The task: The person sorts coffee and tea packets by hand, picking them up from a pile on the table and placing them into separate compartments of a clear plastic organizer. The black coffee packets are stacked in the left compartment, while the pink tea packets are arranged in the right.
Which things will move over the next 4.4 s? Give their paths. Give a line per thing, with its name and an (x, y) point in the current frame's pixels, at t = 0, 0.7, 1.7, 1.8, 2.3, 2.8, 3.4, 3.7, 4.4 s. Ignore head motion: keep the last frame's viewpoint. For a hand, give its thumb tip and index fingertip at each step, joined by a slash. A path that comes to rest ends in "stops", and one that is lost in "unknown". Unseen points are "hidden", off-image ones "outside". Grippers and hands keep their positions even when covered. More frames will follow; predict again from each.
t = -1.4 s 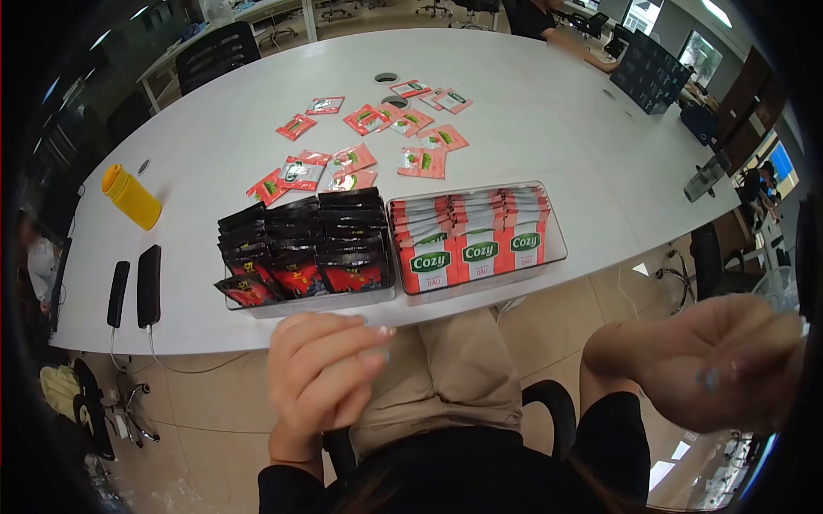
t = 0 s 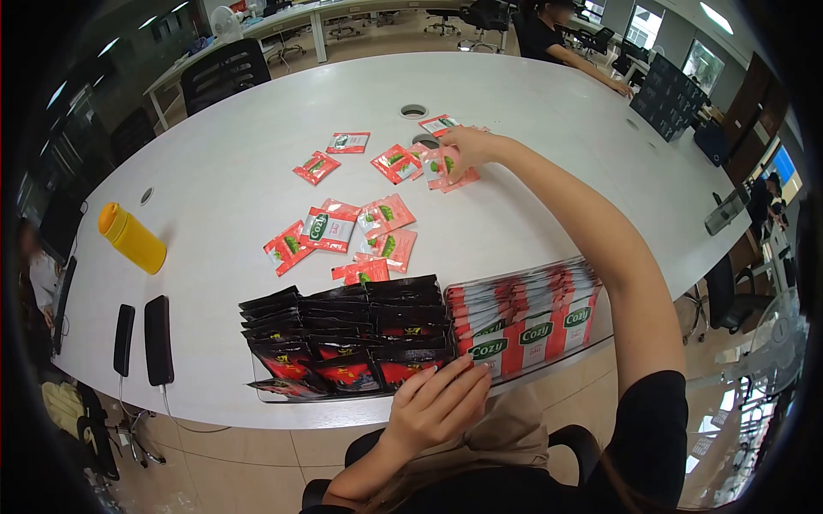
pink Cozy tea packet: (453, 172) (476, 180) (518, 400) (579, 356) (486, 351) stops
pink Cozy tea packet: (447, 168) (477, 175) (490, 443) (488, 440) (466, 429) (495, 423) (555, 353) stops
pink Cozy tea packet: (441, 166) (474, 167) (437, 455) (433, 453) (412, 444) (431, 435) (459, 435) (492, 433) (581, 315)
left hand: (475, 390)/(484, 376) (479, 391)/(488, 375) (475, 445)/(484, 422) (472, 446)/(479, 421) (458, 438)/(454, 415) (472, 433)/(471, 417) (487, 431)/(491, 418) (495, 430)/(499, 409) (517, 413)/(522, 400)
right hand: (454, 185)/(447, 158) (485, 196)/(479, 168) (527, 419)/(550, 387) (553, 389)/(575, 364) (514, 357)/(515, 332) (507, 412)/(512, 403) (551, 362)/(562, 340) (522, 426)/(521, 414) (624, 314)/(635, 297)

